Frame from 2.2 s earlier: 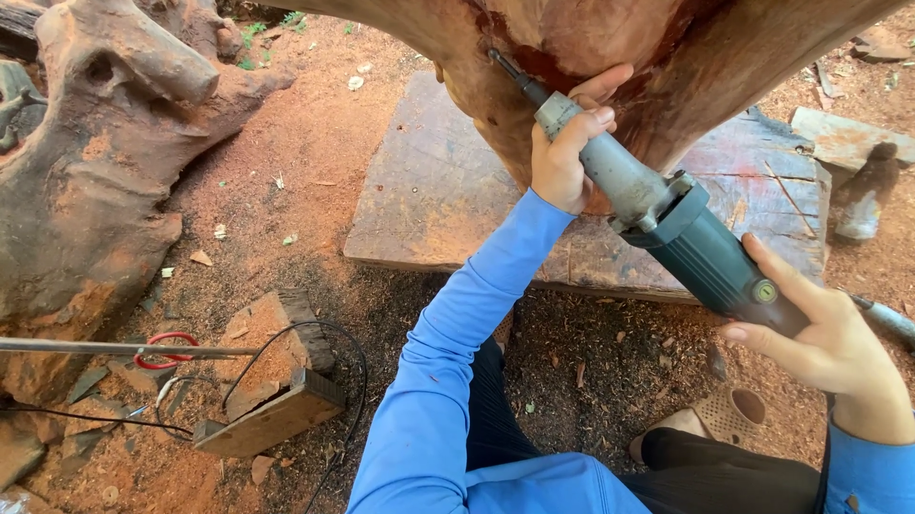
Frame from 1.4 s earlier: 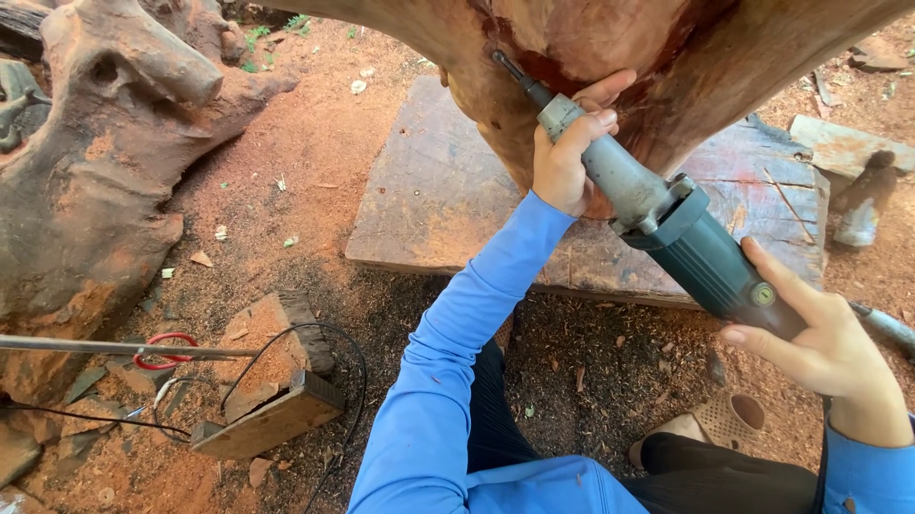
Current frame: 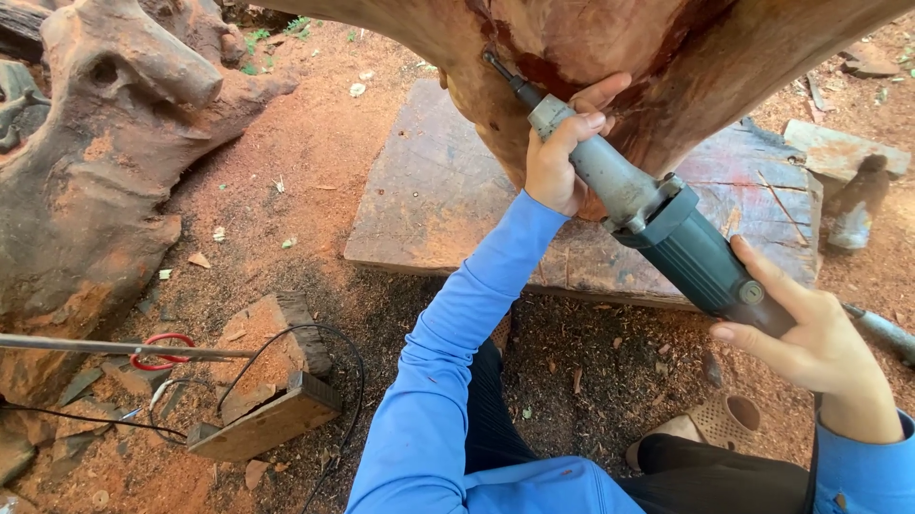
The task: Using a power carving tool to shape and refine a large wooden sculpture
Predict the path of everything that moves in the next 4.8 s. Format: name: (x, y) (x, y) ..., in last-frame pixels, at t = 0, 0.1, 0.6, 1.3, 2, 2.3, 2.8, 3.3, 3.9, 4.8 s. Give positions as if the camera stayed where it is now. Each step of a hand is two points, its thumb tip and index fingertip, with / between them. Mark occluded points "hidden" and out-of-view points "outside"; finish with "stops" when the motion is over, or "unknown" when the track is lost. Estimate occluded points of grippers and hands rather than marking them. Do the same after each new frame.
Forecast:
green and silver die grinder: (652, 216) (651, 214) (649, 214) (658, 219) (658, 216) (661, 219) (660, 218) (664, 221) (667, 219) (673, 212)
left hand: (597, 118)/(595, 133) (597, 116)/(598, 130) (595, 121)/(589, 137) (604, 121)/(620, 100) (609, 113)/(622, 90) (605, 122)/(616, 117) (606, 122)/(604, 131) (610, 124)/(624, 82) (617, 122)/(628, 82) (614, 111)/(629, 84)
right hand: (721, 332)/(739, 240) (722, 330)/(739, 241) (718, 330)/(737, 240) (728, 337)/(747, 247) (725, 340)/(747, 248) (732, 338)/(752, 247) (731, 339)/(751, 248) (733, 342)/(752, 250) (739, 345)/(760, 252) (751, 332)/(766, 236)

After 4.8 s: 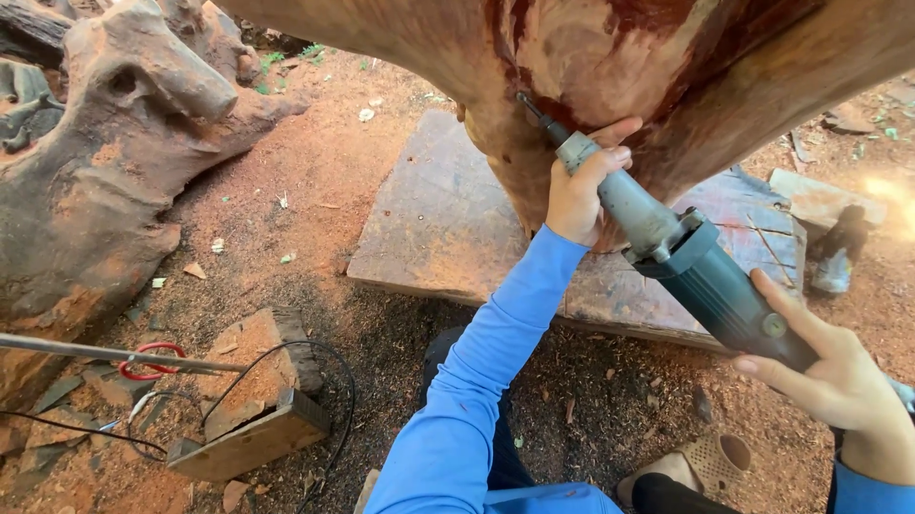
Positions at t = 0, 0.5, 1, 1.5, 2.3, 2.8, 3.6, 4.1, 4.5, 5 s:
green and silver die grinder: (672, 246) (669, 245) (671, 249) (670, 250) (671, 252) (673, 252) (582, 276) (587, 292) (706, 258) (722, 192)
left hand: (621, 151)/(634, 127) (617, 153)/(632, 132) (617, 158)/(623, 155) (619, 155)/(630, 136) (617, 157)/(622, 157) (620, 159)/(627, 153) (533, 208)/(532, 195) (537, 206)/(536, 199) (672, 136)/(666, 131) (650, 57)/(657, 85)
right hand: (743, 364)/(756, 273) (750, 367)/(762, 276) (747, 368)/(762, 278) (747, 374)/(762, 281) (750, 376)/(764, 280) (751, 375)/(767, 283) outside (703, 435)/(739, 319) (793, 405)/(823, 293) (832, 368)/(864, 239)

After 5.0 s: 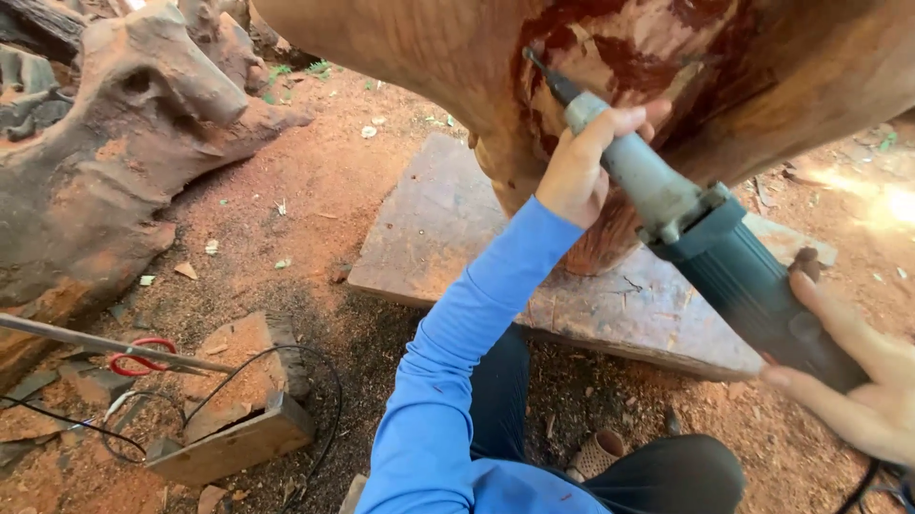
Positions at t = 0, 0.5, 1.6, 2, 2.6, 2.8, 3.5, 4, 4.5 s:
green and silver die grinder: (689, 224) (688, 236) (690, 248) (692, 247) (685, 246) (681, 246) (685, 258) (676, 248) (654, 251)
left hand: (636, 114)/(641, 135) (625, 133)/(650, 113) (622, 153)/(619, 164) (628, 143)/(650, 118) (625, 151)/(646, 124) (621, 149)/(623, 164) (621, 169)/(618, 180) (633, 139)/(636, 152) (632, 139)/(627, 145)
right hand: (773, 373)/(798, 269) (774, 384)/(798, 290) (790, 396)/(810, 304) (784, 393)/(807, 302) (770, 390)/(793, 297) (766, 388)/(789, 293) (774, 404)/(790, 307) (733, 396)/(767, 310) (697, 391)/(733, 311)

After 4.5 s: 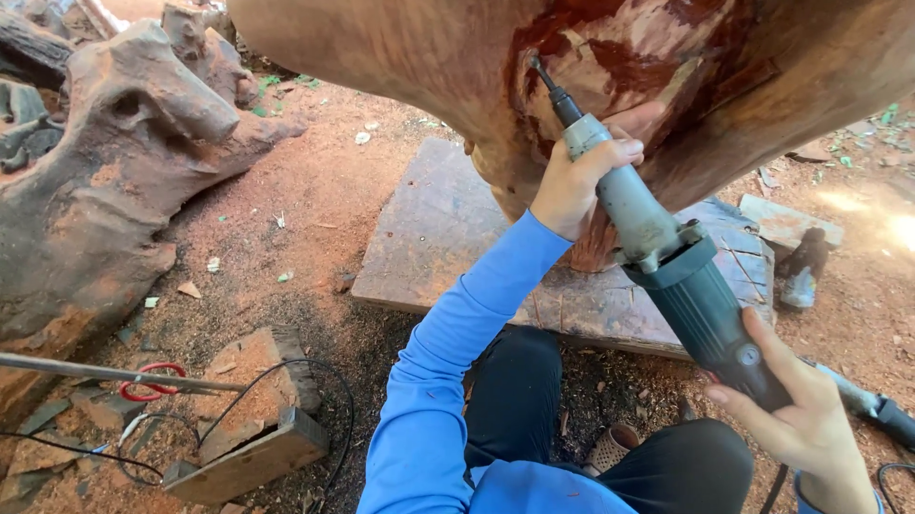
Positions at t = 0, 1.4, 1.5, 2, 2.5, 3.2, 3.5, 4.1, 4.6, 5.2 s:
green and silver die grinder: (665, 257) (665, 252) (664, 253) (664, 252) (661, 252) (668, 260) (668, 261) (645, 250) stops
left hand: (636, 146)/(631, 153) (629, 143)/(622, 149) (629, 143)/(618, 147) (629, 142)/(621, 147) (624, 146)/(614, 157) (632, 150)/(622, 157) (627, 158)/(616, 166) (661, 130)/(668, 98) (654, 132)/(649, 133) (649, 130)/(647, 127)
right hand: (716, 395)/(749, 311) (712, 389)/(748, 306) (714, 391)/(749, 305) (711, 391)/(748, 307) (714, 393)/(746, 304) (723, 403)/(756, 311) (727, 402)/(758, 313) (657, 376)/(702, 310) (665, 375)/(707, 305) (667, 376)/(710, 303)

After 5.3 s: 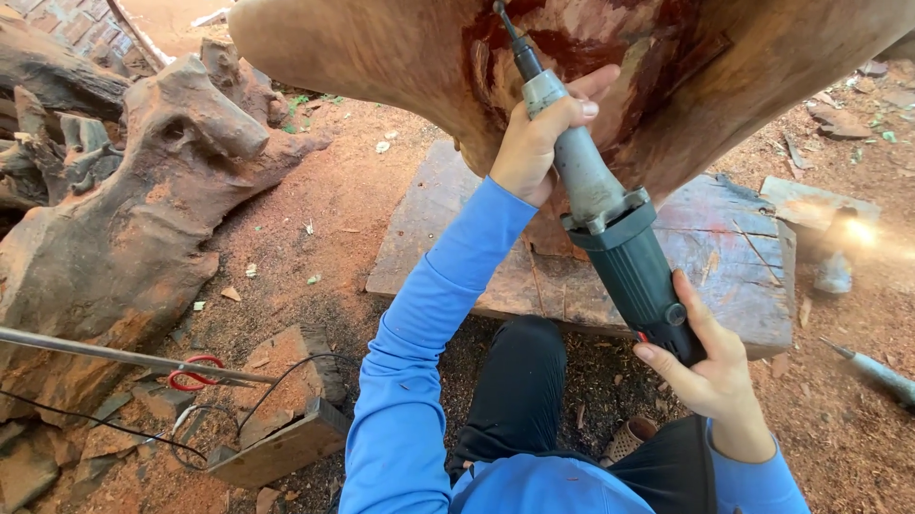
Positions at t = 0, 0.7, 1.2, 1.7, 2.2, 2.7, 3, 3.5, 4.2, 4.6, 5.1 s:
green and silver die grinder: (610, 223) (620, 230) (529, 336) (518, 382) (593, 400) (577, 374) (606, 311) (612, 275) (598, 350) (609, 267) (607, 264)
left hand: (593, 110)/(589, 106) (621, 110)/(624, 73) (521, 270)/(522, 260) (509, 322)/(510, 312) (636, 350)/(641, 351) (611, 318)/(615, 318) (656, 231)/(659, 229) (660, 193)/(658, 170) (630, 290)/(631, 284) (670, 183)/(665, 167) (665, 183)/(664, 172)
right hand: (643, 350)/(681, 277) (634, 359)/(682, 287) (563, 424)/(571, 356) (545, 469)/(548, 395) (555, 473)/(585, 440) (551, 450)/(577, 405) (569, 397)/(630, 335) (581, 360)/(624, 304) (581, 442)/(596, 387) (583, 350)/(620, 300) (580, 341)/(611, 292)

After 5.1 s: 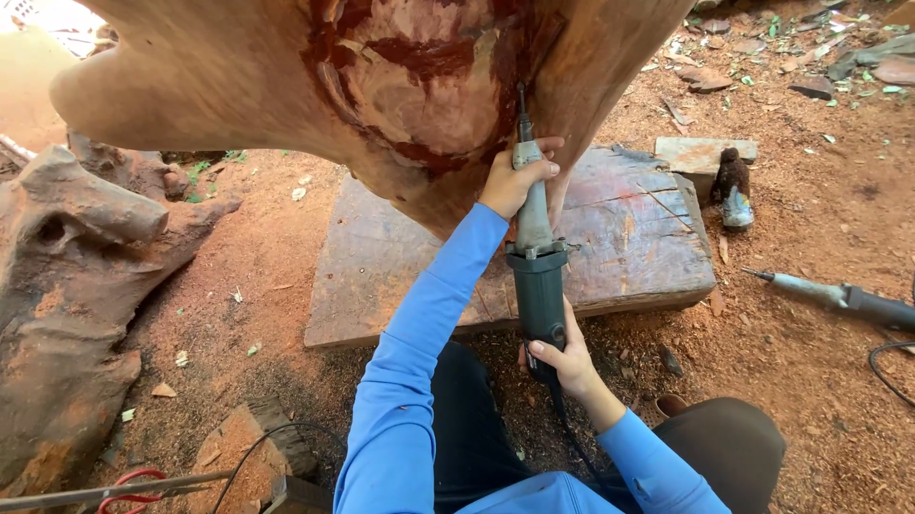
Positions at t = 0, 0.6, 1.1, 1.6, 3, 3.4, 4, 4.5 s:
right hand: (531, 340)/(548, 282) (514, 331)/(523, 287) (513, 337)/(524, 287) (514, 340)/(524, 290) stops

